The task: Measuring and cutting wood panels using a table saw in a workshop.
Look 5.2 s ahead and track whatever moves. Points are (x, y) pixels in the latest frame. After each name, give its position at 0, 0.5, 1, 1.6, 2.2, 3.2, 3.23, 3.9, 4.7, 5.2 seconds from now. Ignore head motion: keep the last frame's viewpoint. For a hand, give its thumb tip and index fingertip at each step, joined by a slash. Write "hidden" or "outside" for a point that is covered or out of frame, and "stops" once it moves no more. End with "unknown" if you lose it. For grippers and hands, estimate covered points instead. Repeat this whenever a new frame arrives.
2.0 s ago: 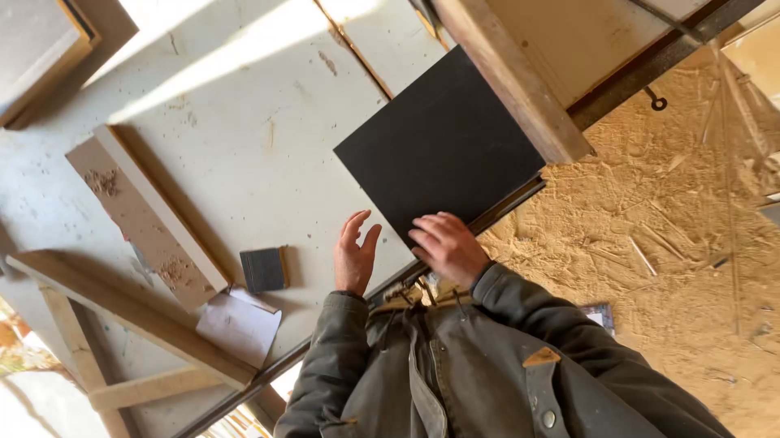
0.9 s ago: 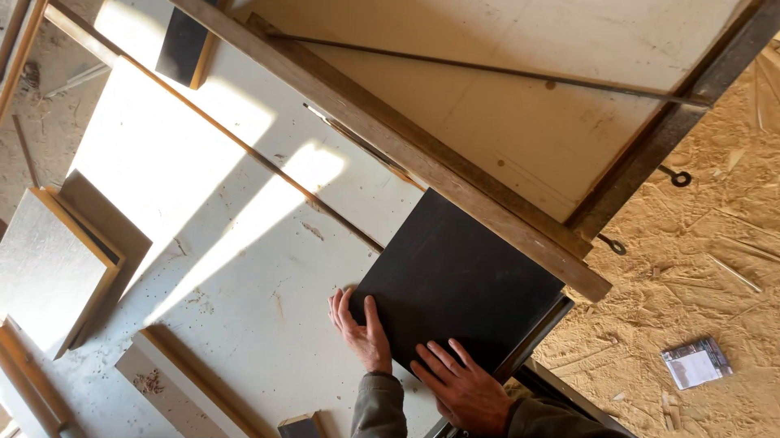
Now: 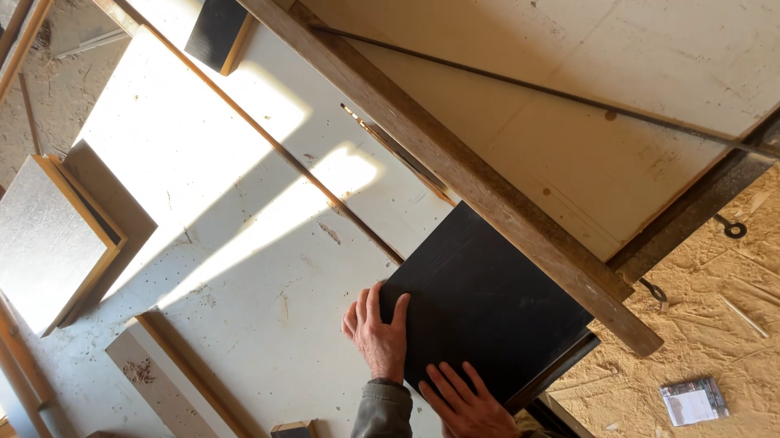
left hand: (406, 298)/(378, 285) (439, 279)/(397, 257) (448, 274)/(403, 252) stops

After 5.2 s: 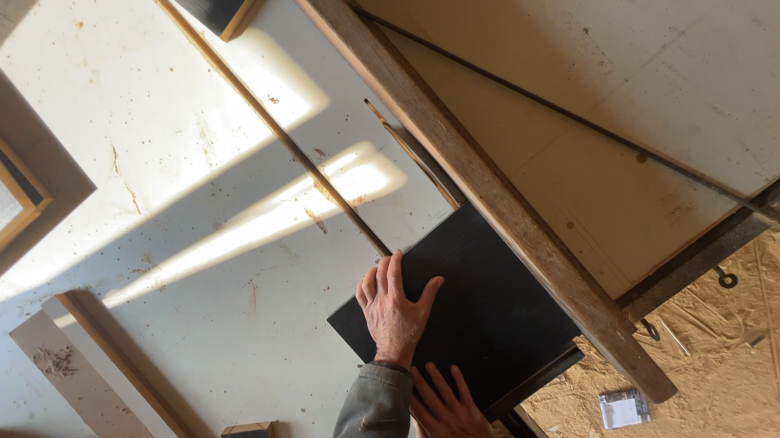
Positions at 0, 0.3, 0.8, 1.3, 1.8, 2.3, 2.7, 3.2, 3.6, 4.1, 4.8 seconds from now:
right hand: (408, 422)/(404, 392) (412, 423)/(408, 392) (421, 435)/(421, 401) (427, 432)/(428, 400) (420, 427)/(424, 397) (424, 430)/(427, 399) (432, 435)/(430, 405) (428, 430)/(428, 403) (430, 431)/(429, 403) (426, 432)/(426, 404) (419, 428)/(419, 397)

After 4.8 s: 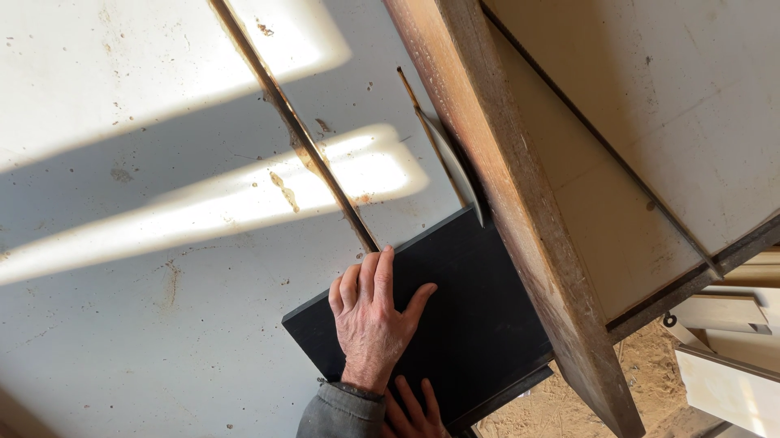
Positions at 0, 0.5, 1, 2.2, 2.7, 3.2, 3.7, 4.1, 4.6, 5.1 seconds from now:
square black wood panel: (422, 321) (422, 319) (420, 317) (418, 313) (419, 315) (422, 317) (423, 336) (427, 329) (444, 343) (411, 424)
left hand: (434, 294)/(385, 250) (433, 292)/(387, 249) (431, 290)/(385, 247) (430, 288)/(382, 244) (430, 286)/(385, 245) (432, 290)/(389, 249) (420, 288)/(384, 257) (417, 261)/(386, 253) (440, 287)/(396, 273) outside
right hand: (371, 433)/(374, 402) (371, 434)/(373, 403) (370, 432)/(373, 400) (367, 428)/(370, 396) (366, 425)/(369, 394) (368, 423)/(370, 393) (510, 360)/(523, 356) (530, 346)/(516, 328) (543, 376)/(546, 351) (520, 357)/(504, 353)

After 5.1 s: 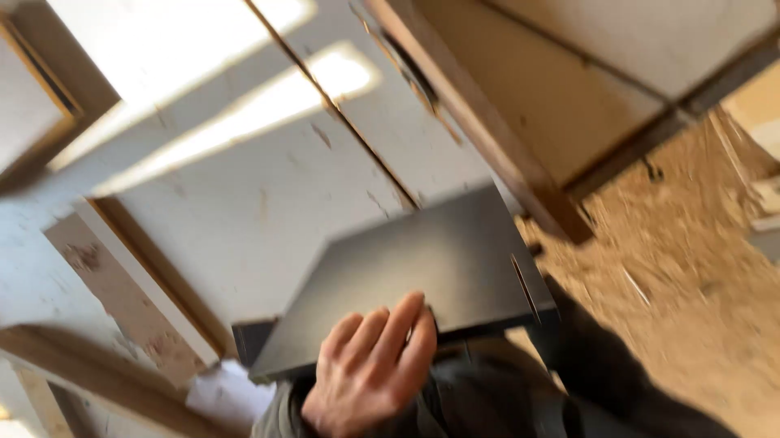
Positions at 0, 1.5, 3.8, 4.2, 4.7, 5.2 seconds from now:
square black wood panel: (408, 277) (373, 264) (340, 239) stops
left hand: (415, 310)/(417, 302) (419, 336)/(422, 336) (423, 333)/(387, 314) (347, 350)/(297, 345) (197, 426)/(143, 432) outside
right hand: (531, 249)/(519, 253) (456, 226)/(438, 232) (447, 252)/(447, 243) (435, 257)/(433, 246) (359, 323)/(357, 312) (180, 404)/(173, 394)

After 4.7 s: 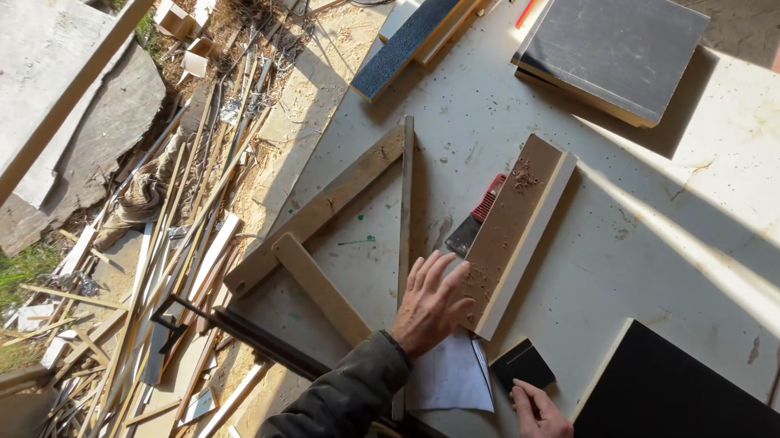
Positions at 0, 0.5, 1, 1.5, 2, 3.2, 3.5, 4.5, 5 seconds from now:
square black wood panel: (676, 395) (676, 395) (676, 395) (676, 395) (676, 395) (676, 395) (676, 395) (676, 395) (643, 407)
long narrow black wood strip: (408, 39) (408, 39) (400, 14) (401, 19) (411, 28) outside outside outside outside
red pencil: (525, 13) (525, 13) (525, 13) (495, 41) (462, 72) outside outside outside outside
left hand: (468, 304)/(465, 264) (370, 126)/(342, 96) (374, 108)/(343, 72) (384, 109)/(354, 66) (386, 103)/(362, 73) outside outside outside outside
right hand: (518, 388)/(519, 379) (469, 276)/(472, 265) (492, 72)/(505, 53) (515, 69)/(519, 63) (463, 128)/(464, 128) outside outside outside outside

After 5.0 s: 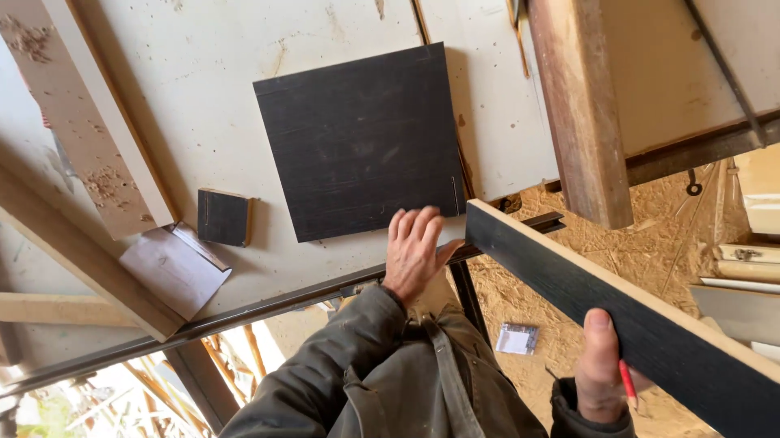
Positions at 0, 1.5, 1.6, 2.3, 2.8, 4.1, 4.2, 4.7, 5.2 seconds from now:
square black wood panel: (361, 142) (372, 165) (371, 162) (380, 170) (376, 173) (375, 166) stops
long narrow black wood strip: (622, 326) (592, 294) (591, 292) (585, 284) (588, 282) (574, 271) (576, 272) (585, 269) (582, 266)
red pencil: (628, 381) (547, 336) (545, 334) (548, 335) (550, 339) (531, 329) (533, 330) (541, 324) (538, 320)
left hand: (460, 247)/(442, 222) (467, 234)/(448, 207) (466, 233)/(448, 207) (467, 236)/(450, 212) (471, 237)/(451, 213) (468, 234)/(454, 212) (465, 234)/(453, 212) (466, 231)/(456, 187) (464, 231)/(458, 187)
right hand: (604, 312)/(639, 296) (544, 275)/(573, 252) (543, 275)/(575, 254) (547, 282)/(593, 250) (550, 290)/(621, 248) (534, 277)/(589, 240) (537, 282)/(589, 246) (543, 274)/(630, 241) (541, 273)/(596, 232)

